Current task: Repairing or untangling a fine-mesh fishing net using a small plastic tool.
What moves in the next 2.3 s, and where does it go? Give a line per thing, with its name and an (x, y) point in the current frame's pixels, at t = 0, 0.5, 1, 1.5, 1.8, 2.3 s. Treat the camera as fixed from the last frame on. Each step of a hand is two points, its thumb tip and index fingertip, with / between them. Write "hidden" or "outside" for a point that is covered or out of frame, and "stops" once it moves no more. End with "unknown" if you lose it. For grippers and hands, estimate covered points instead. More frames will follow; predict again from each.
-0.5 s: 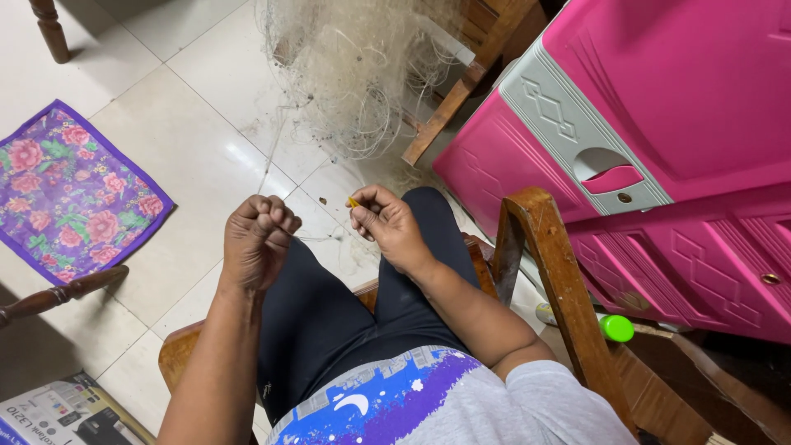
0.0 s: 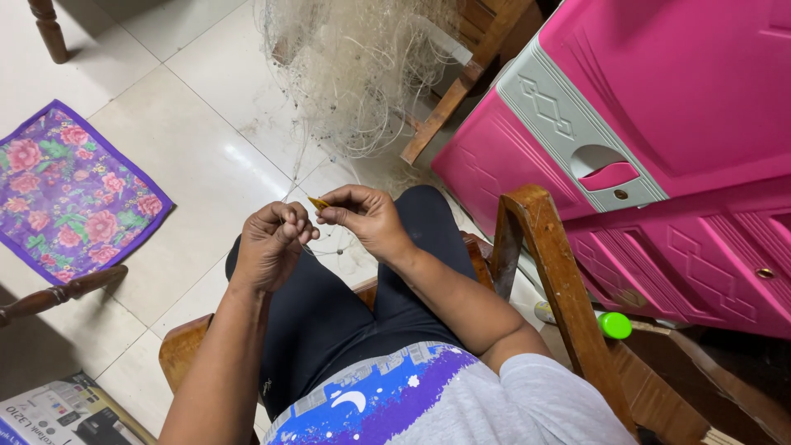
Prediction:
yellow plastic netting needle: (320, 205) (330, 222) (347, 305) (441, 321) (403, 311) (388, 327)
translucent fine-mesh fishing net: (350, 68) (353, 80) (357, 107) (367, 123) (374, 125) (380, 123)
left hand: (297, 224)/(290, 222) (307, 229)/(299, 226) (312, 264)/(293, 259) (316, 261)/(302, 258) (341, 274)/(337, 262) (344, 282)/(331, 263)
right hand: (321, 209)/(320, 196) (325, 226)/(332, 214) (345, 303)/(344, 293) (430, 319)/(429, 321) (381, 298)/(367, 291) (372, 316)/(361, 297)

